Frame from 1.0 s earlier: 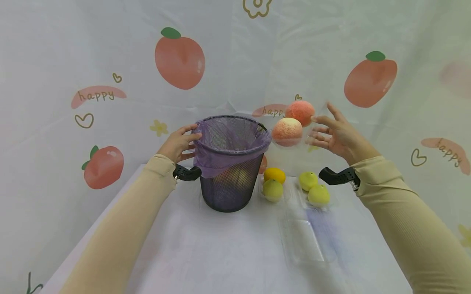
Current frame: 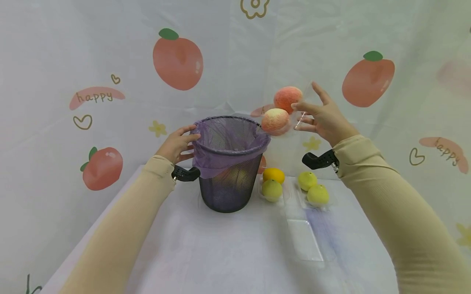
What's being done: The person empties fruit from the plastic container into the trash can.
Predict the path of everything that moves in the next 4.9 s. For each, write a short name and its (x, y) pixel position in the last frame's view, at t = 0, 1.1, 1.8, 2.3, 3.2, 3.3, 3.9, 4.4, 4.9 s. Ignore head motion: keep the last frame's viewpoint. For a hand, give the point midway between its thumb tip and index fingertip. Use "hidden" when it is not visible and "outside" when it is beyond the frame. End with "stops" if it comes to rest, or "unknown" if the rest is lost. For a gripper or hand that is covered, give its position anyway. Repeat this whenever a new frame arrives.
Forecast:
large clear plastic container: (284, 115) (275, 107) (272, 105) (270, 105) (269, 104) (270, 103) (284, 102) (291, 113) (296, 135)
pale yellow-pink peach: (275, 122) (263, 120) (261, 122) (260, 123) (227, 181) (224, 188) hidden hidden hidden
red peach: (288, 100) (273, 94) (268, 95) (266, 96) (253, 124) (235, 142) (232, 195) stops
right hand: (303, 91) (281, 87) (273, 89) (270, 90) (270, 88) (273, 87) (301, 83) (314, 100) (323, 126)

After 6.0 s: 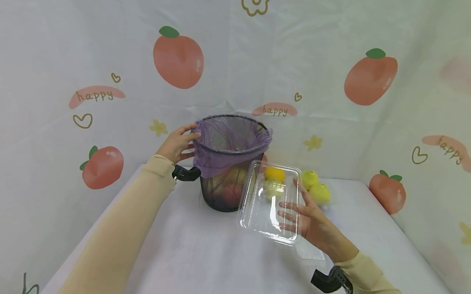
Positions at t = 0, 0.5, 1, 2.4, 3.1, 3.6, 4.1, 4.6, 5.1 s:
large clear plastic container: (271, 202) (255, 231) (244, 242) stops
right hand: (293, 191) (272, 217) (261, 225) (262, 224) (262, 224) (260, 228) (259, 229) (263, 228) (274, 216)

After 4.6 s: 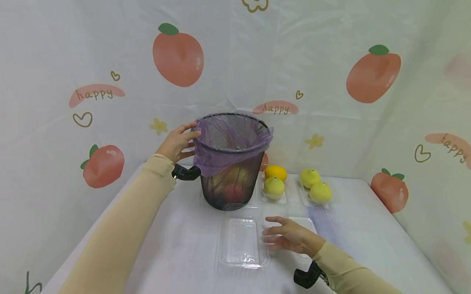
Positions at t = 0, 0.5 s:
right hand: (264, 227) (275, 215)

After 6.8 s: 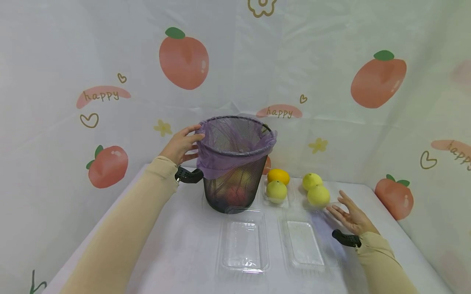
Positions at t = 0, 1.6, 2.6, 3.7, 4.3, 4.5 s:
small clear plastic tray: (316, 198) (322, 187) (315, 168) (305, 138) (296, 125) (295, 124)
yellow-green pear: (319, 196) (325, 186) (318, 167) (307, 137) (297, 124) (296, 122)
yellow-green pear: (312, 182) (314, 170) (307, 150) (300, 119) (292, 106) (291, 104)
right hand: (340, 196) (351, 187) (347, 169) (335, 131) (323, 114) (321, 111)

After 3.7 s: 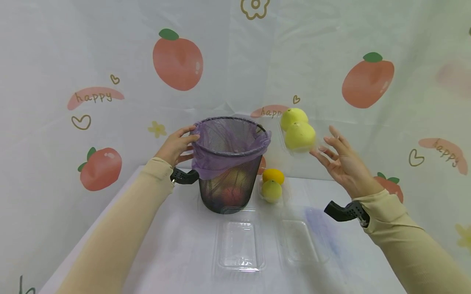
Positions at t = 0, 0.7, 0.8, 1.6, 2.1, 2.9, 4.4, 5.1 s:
small clear plastic tray: (298, 137) (290, 125) (289, 123) (285, 118) (280, 116) (276, 112) (269, 113) (274, 104)
yellow-green pear: (300, 136) (291, 124) (290, 122) (283, 118) (278, 117) (273, 114) (265, 117) (237, 161)
yellow-green pear: (294, 119) (285, 106) (284, 104) (278, 100) (272, 99) (270, 96) (259, 100) hidden
right hand: (327, 130) (316, 113) (314, 111) (304, 105) (296, 103) (290, 99) (276, 100) (283, 91)

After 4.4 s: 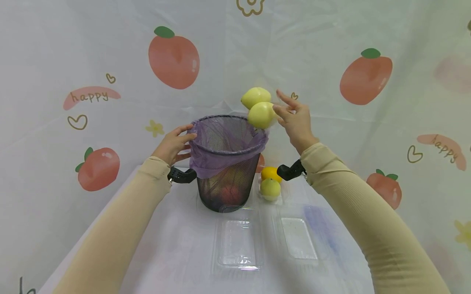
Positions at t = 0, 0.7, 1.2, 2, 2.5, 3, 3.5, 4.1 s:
small clear plastic tray: (266, 111) (271, 102) (287, 100) (318, 125) (321, 161) (318, 184) (315, 191) (313, 194)
yellow-green pear: (262, 115) (234, 159) hidden hidden hidden hidden hidden hidden
right hand: (273, 97) (279, 88) (305, 92) (335, 129) (344, 160) (339, 180) (337, 185) (334, 188)

